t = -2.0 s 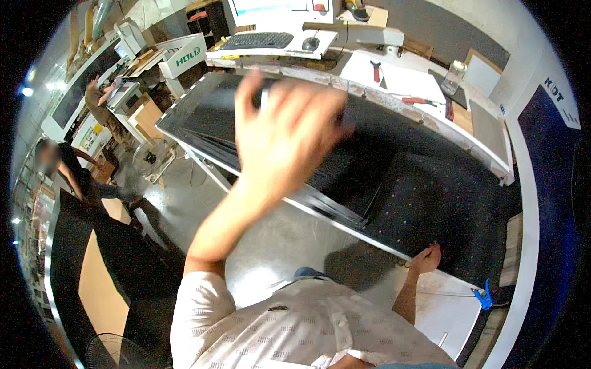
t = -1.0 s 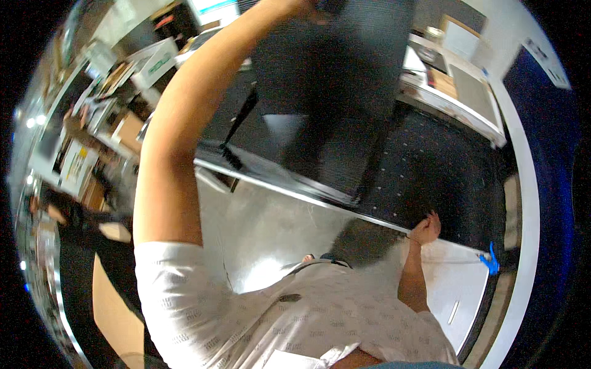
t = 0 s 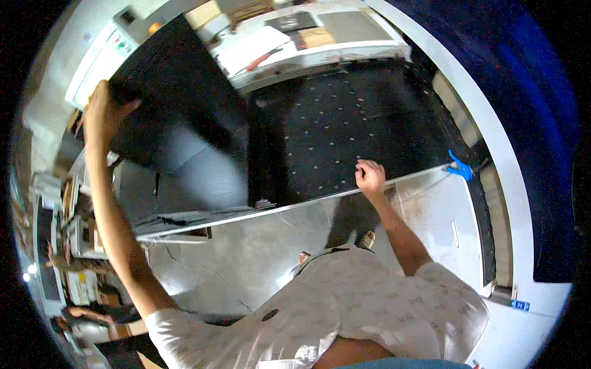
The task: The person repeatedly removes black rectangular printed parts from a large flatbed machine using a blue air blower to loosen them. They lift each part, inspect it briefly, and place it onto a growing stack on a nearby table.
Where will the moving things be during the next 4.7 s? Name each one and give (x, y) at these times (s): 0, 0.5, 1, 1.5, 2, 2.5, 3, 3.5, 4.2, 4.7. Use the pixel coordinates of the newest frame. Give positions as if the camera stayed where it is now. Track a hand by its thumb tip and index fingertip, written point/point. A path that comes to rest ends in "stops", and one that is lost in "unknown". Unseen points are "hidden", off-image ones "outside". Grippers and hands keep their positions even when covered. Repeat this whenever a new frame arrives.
black rectangular panel: (177, 111) (209, 111) (344, 35) (393, 78) (384, 101) (388, 100) (388, 91) (394, 88) (418, 93) (416, 90)
black rectangular panel: (402, 90) (368, 90) (367, 137) (379, 177) (386, 218) (390, 215) (395, 208) (403, 214) (380, 179) (379, 165)
left hand: (130, 100)/(110, 92) (156, 140)/(121, 140) (318, 24)/(299, 3) (381, 73)/(381, 71) (399, 137)/(398, 120) (398, 134)/(397, 116) (401, 121)/(399, 105) (415, 116)/(412, 101) (421, 112)/(418, 96) (420, 112)/(417, 96)
right hand: (359, 171)/(359, 165) (383, 110)/(386, 100) (376, 193)/(377, 170) (408, 221)/(391, 193) (414, 243)/(390, 213) (416, 239)/(390, 210) (416, 230)/(390, 198) (417, 218)/(394, 189) (413, 190)/(405, 180) (411, 180)/(403, 176)

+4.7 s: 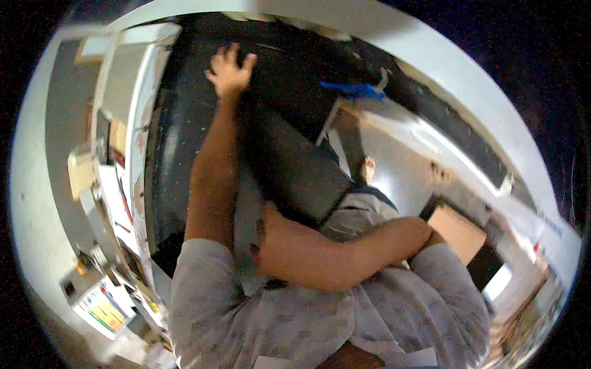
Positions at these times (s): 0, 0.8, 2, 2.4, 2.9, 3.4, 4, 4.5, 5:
blue air blow gun: (358, 90) (358, 90) (358, 90) (358, 90) (358, 90) (358, 90) (392, 88) (234, 227) (310, 149)
black rectangular panel: (224, 44) (212, 60) hidden hidden hidden hidden hidden hidden hidden
black rectangular panel: (272, 175) (267, 188) (290, 207) (293, 215) (305, 234) (271, 202) (246, 200) stops
left hand: (255, 58)/(235, 46) (261, 52)/(242, 40) (304, 246)/(293, 232) (301, 255)/(294, 234) (311, 265)/(307, 252) (299, 233)/(283, 217) (288, 253)/(267, 246) (281, 247)/(258, 241) (286, 237)/(261, 228)
right hand: (278, 263)/(271, 253) (308, 237)/(280, 232) (420, 212)/(418, 209) (534, 239)/(540, 240) (538, 227)/(540, 222) (453, 153)/(448, 145) (391, 84)/(365, 74) (240, 235)/(236, 224) (311, 164)/(325, 157)

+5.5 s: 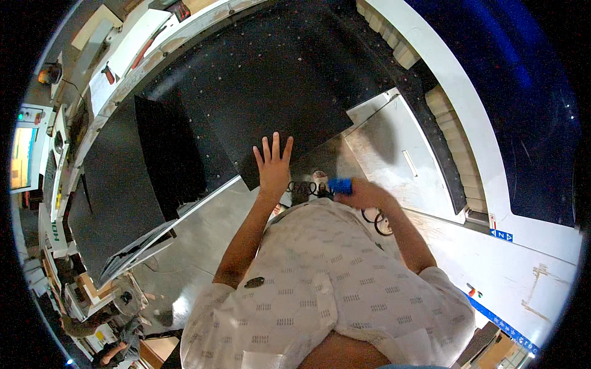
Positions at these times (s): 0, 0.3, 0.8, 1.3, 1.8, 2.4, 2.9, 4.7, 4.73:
blue air blow gun: (341, 186) (335, 195) (415, 99) (399, 97) stops
black rectangular panel: (275, 115) (295, 96) (287, 121) (278, 134) (271, 139) (147, 128) (100, 295) (101, 219) (100, 219)
left hand: (283, 165)/(290, 137) (248, 143)/(264, 113) (261, 185)/(276, 163) (268, 208)/(252, 183) (259, 194)/(262, 186) (203, 233)/(173, 216) (129, 304)/(126, 300) (102, 262)/(101, 261) (101, 262)/(101, 261)
right hand: (336, 200)/(347, 197) (328, 207)/(332, 197) (407, 98)/(412, 98) (395, 99)/(406, 104) (375, 104)/(382, 96) (273, 122)/(267, 95) (166, 213)/(164, 203) (89, 180)/(95, 169) (88, 179)/(95, 169)

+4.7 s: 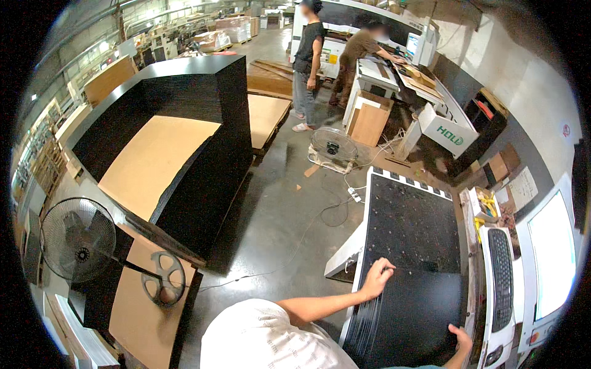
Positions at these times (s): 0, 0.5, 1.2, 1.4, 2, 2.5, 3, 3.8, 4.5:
left hand: (390, 271)/(392, 268) (395, 274)/(397, 274) (384, 277)/(388, 268) (372, 277)/(378, 260) outside outside unknown
right hand: (451, 325)/(449, 326) (456, 323)/(450, 330) (414, 342)/(411, 349) outside (205, 363)/(206, 362) outside outside unknown

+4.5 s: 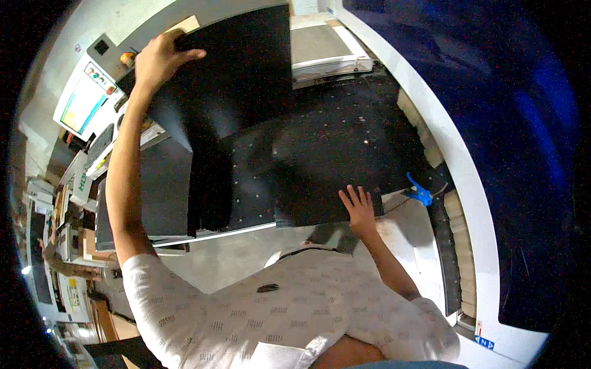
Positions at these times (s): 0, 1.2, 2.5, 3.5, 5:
black rectangular panel: (328, 175) (322, 188) (369, 193) (349, 187) (319, 216)
black rectangular panel: (226, 78) (359, 107) (368, 110) (367, 110) hidden
left hand: (201, 54)/(183, 35) (370, 139)/(365, 121) (381, 131)/(375, 112) (386, 133)/(379, 109) (289, 251)/(300, 231)
right hand: (348, 214)/(340, 193) (358, 263)/(345, 229) (347, 231)/(345, 216) (359, 239)/(347, 219) outside

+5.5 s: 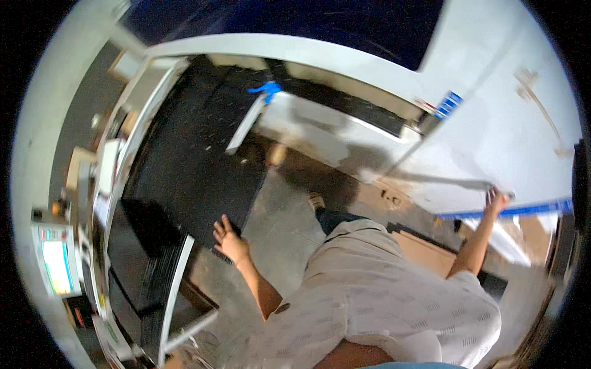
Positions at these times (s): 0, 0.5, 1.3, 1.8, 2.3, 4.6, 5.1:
blue air blow gun: (268, 89) (268, 89) (209, 150) (180, 184) (245, 133) (405, 76) (260, 162)
black rectangular panel: (211, 192) (194, 185) (185, 192) (185, 193) (189, 187) (182, 179) (182, 179)
left hand: (235, 239)/(223, 217) (219, 221)/(206, 201) (197, 234)/(192, 231) stops
right hand: (497, 189)/(500, 190) (323, 105)/(325, 95) (206, 159)/(217, 153) (181, 187)/(185, 178) (238, 151)/(250, 149) (403, 55)/(376, 58) (248, 172)/(263, 167)

